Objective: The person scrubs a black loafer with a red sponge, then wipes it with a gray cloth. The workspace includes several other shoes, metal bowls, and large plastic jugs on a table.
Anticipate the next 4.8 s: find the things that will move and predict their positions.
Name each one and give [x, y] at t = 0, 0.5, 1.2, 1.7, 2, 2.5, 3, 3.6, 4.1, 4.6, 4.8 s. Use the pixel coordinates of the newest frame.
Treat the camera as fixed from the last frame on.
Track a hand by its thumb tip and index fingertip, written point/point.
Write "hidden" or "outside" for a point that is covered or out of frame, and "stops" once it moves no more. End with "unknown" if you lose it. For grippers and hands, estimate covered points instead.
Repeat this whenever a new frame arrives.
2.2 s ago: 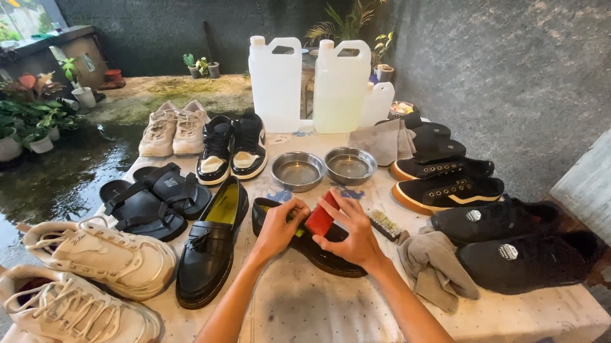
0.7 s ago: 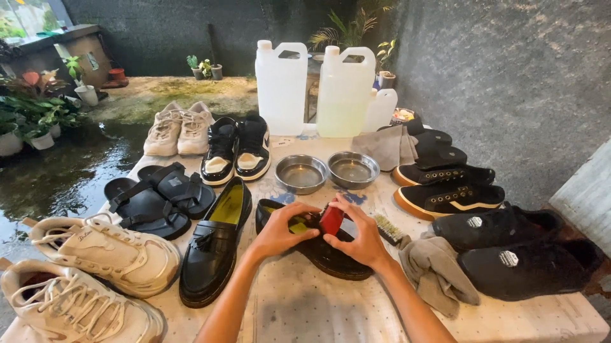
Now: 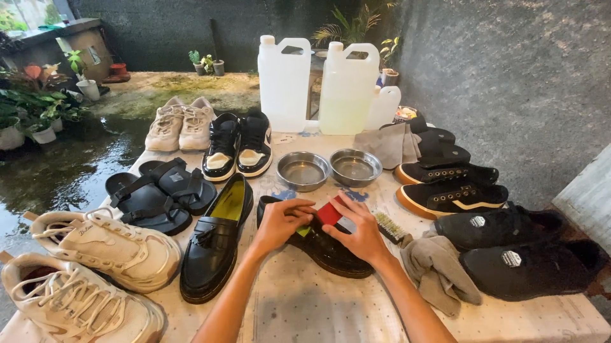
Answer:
red scrubbing brush with black bristles: [330, 212] [334, 212] [349, 211] [342, 220] [350, 211] [342, 212] [338, 218] [344, 219] [342, 214] [347, 216] [355, 212]
left hand: [311, 218]/[315, 201] [312, 218]/[311, 204] [311, 216]/[312, 205] [311, 219]/[318, 212] [313, 220]/[319, 215] [315, 229]/[319, 218] [320, 234]/[319, 216] [319, 234]/[316, 214] stops
right hand: [321, 226]/[328, 198] [323, 221]/[329, 199] [337, 224]/[345, 201] [328, 234]/[336, 209] [338, 223]/[346, 199] [330, 223]/[337, 197] [326, 231]/[331, 205] [334, 232]/[340, 209] [334, 226]/[342, 204] [339, 227]/[345, 205] [350, 220]/[352, 199]

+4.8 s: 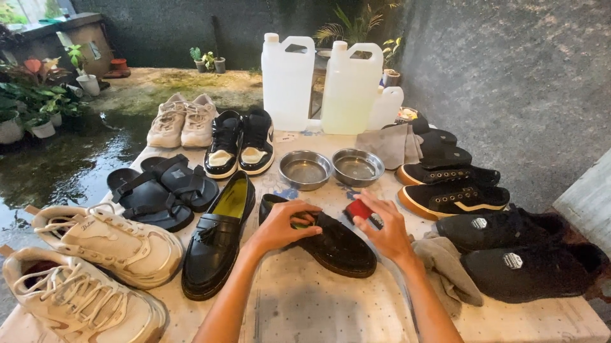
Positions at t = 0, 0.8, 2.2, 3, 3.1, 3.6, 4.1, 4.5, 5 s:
black tassel loafer with yellow insole: [317, 237] [315, 236] [315, 236] [299, 234] [296, 233] [314, 236] [297, 231] [311, 229] [306, 222]
crumpled gray cloth: [447, 271] [447, 271] [421, 254] [322, 243] [320, 242] [356, 261] [325, 236] [353, 247] [365, 274]
left hand: [320, 230]/[321, 209] [320, 230]/[320, 211] [319, 228]/[324, 215] [310, 212]/[321, 200] [309, 209]/[321, 199] [301, 206]/[320, 201] [297, 202]/[321, 203] [308, 214]/[321, 201] [365, 271]/[376, 242]
right hand: [352, 219]/[354, 198] [356, 217]/[374, 193] [420, 271]/[420, 248] [317, 253]/[317, 215] [318, 250]/[311, 221] [363, 274]/[348, 249] [319, 259]/[302, 242] [365, 265]/[340, 259] [378, 224]/[368, 210]

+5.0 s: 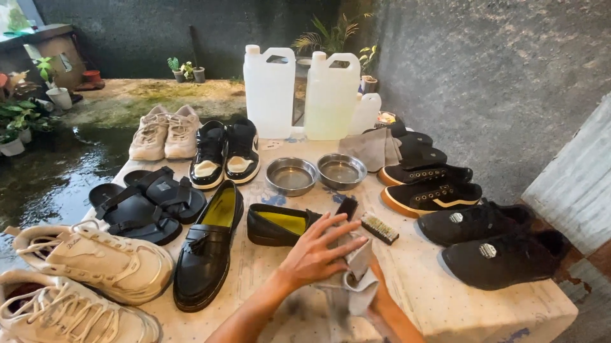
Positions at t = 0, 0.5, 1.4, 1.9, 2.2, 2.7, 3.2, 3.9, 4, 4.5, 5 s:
black tassel loafer with yellow insole: [296, 227] [296, 227] [296, 236] [303, 246] [302, 245] [312, 240] [310, 247] [306, 245] [306, 246] [295, 256] [304, 247]
crumpled gray cloth: [356, 270] [368, 248] [319, 239] [351, 243] [342, 251] [352, 243] [346, 248] [339, 244] [339, 245] [325, 258] [344, 244]
left hand: [355, 268]/[364, 241] [348, 275]/[355, 260] [296, 217]/[290, 209] [301, 229]/[284, 222] [303, 237]/[300, 219] [283, 235]/[293, 210] [301, 246]/[303, 223] [294, 241]/[286, 204] [293, 239]/[285, 203] [297, 247]/[291, 209] [295, 239]/[286, 202]
right hand: [365, 223]/[355, 210] [388, 231]/[377, 231] [313, 246]/[315, 223] [360, 230]/[355, 227] [345, 249]/[337, 227] [360, 244]/[357, 222] [343, 251]/[339, 228] [345, 248]/[338, 224] [345, 243]/[338, 222] [299, 243]/[297, 228] [343, 244]/[338, 220]

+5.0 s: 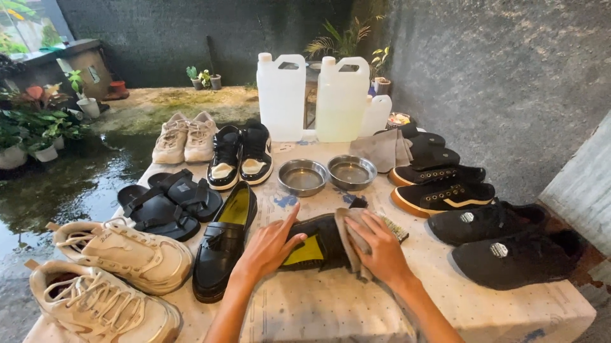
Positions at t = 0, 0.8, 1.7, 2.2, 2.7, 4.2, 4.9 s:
black tassel loafer with yellow insole: [314, 244] [307, 246] [304, 246] [319, 239] [306, 245] [317, 239] [299, 240]
crumpled gray cloth: [353, 242] [332, 243] [328, 241] [367, 252] [331, 239] [345, 227] [323, 244]
left hand: [305, 236]/[296, 201] [301, 235]/[297, 204] [302, 232]/[296, 199] [304, 229]/[295, 196] [302, 229]/[296, 199] [305, 220]/[299, 196] [301, 217]/[295, 199]
right hand: [352, 242]/[347, 218] [330, 237]/[324, 220] [322, 239]/[315, 220] [375, 255]/[363, 232] [315, 233]/[307, 218] [334, 225]/[323, 215] [321, 234]/[314, 218]

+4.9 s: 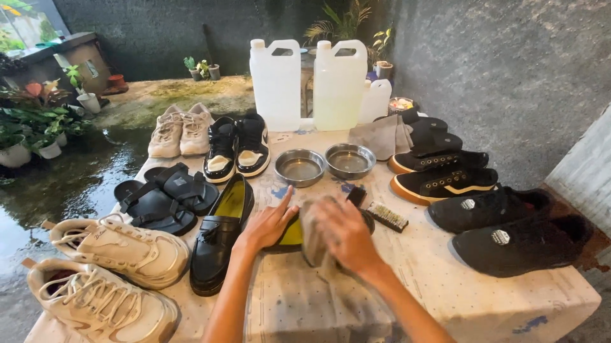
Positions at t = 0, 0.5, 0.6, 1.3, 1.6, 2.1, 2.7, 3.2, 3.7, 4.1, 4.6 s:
black tassel loafer with yellow insole: [296, 232] [311, 226] [313, 226] [311, 226] [307, 229] [307, 227] [299, 230] [303, 229] [313, 229] [306, 229] [315, 229]
crumpled gray cloth: [319, 235] [353, 238] [361, 241] [367, 239] [341, 231] [350, 234] [322, 236] [332, 236] [378, 234] [336, 238] [364, 236]
left hand: [297, 209]/[291, 190] [298, 206]/[293, 190] [297, 205]/[292, 190] [294, 195]/[295, 189] [300, 198]/[300, 192] [300, 202]/[302, 191] [300, 201]/[302, 190] [299, 199]/[303, 190] [300, 198]/[300, 190] [299, 198]/[301, 192] [308, 248]/[307, 202]
right hand: [317, 226]/[309, 210] [356, 236]/[350, 220] [366, 236]/[359, 222] [372, 236]/[357, 225] [354, 255]/[341, 210] [356, 246]/[339, 241] [312, 248]/[310, 218] [328, 241]/[322, 217] [370, 219]/[369, 202] [329, 242]/[323, 220] [364, 227]/[360, 207]

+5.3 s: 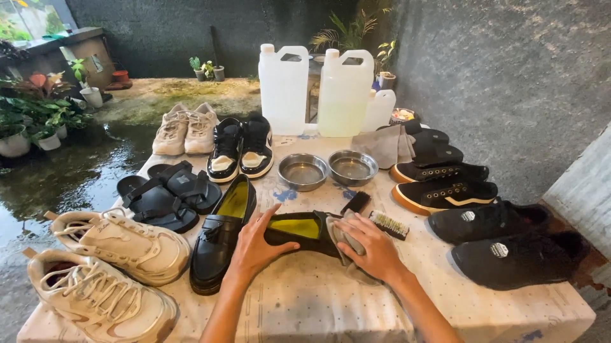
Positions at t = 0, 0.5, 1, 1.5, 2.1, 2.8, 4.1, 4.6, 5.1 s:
crumpled gray cloth: [346, 240] [326, 233] [345, 246] [345, 230] [369, 251] [357, 242] [370, 243] [357, 238] [362, 227]
left hand: [301, 246]/[280, 198] [302, 243]/[279, 211] stops
right hand: [338, 245]/[334, 226] [313, 232]/[309, 222] [360, 247]/[335, 232] [345, 228]/[341, 204] [367, 248]/[363, 243] [354, 236]/[351, 226] [355, 218]/[362, 214] [351, 232]/[349, 228] [355, 211]/[352, 205]

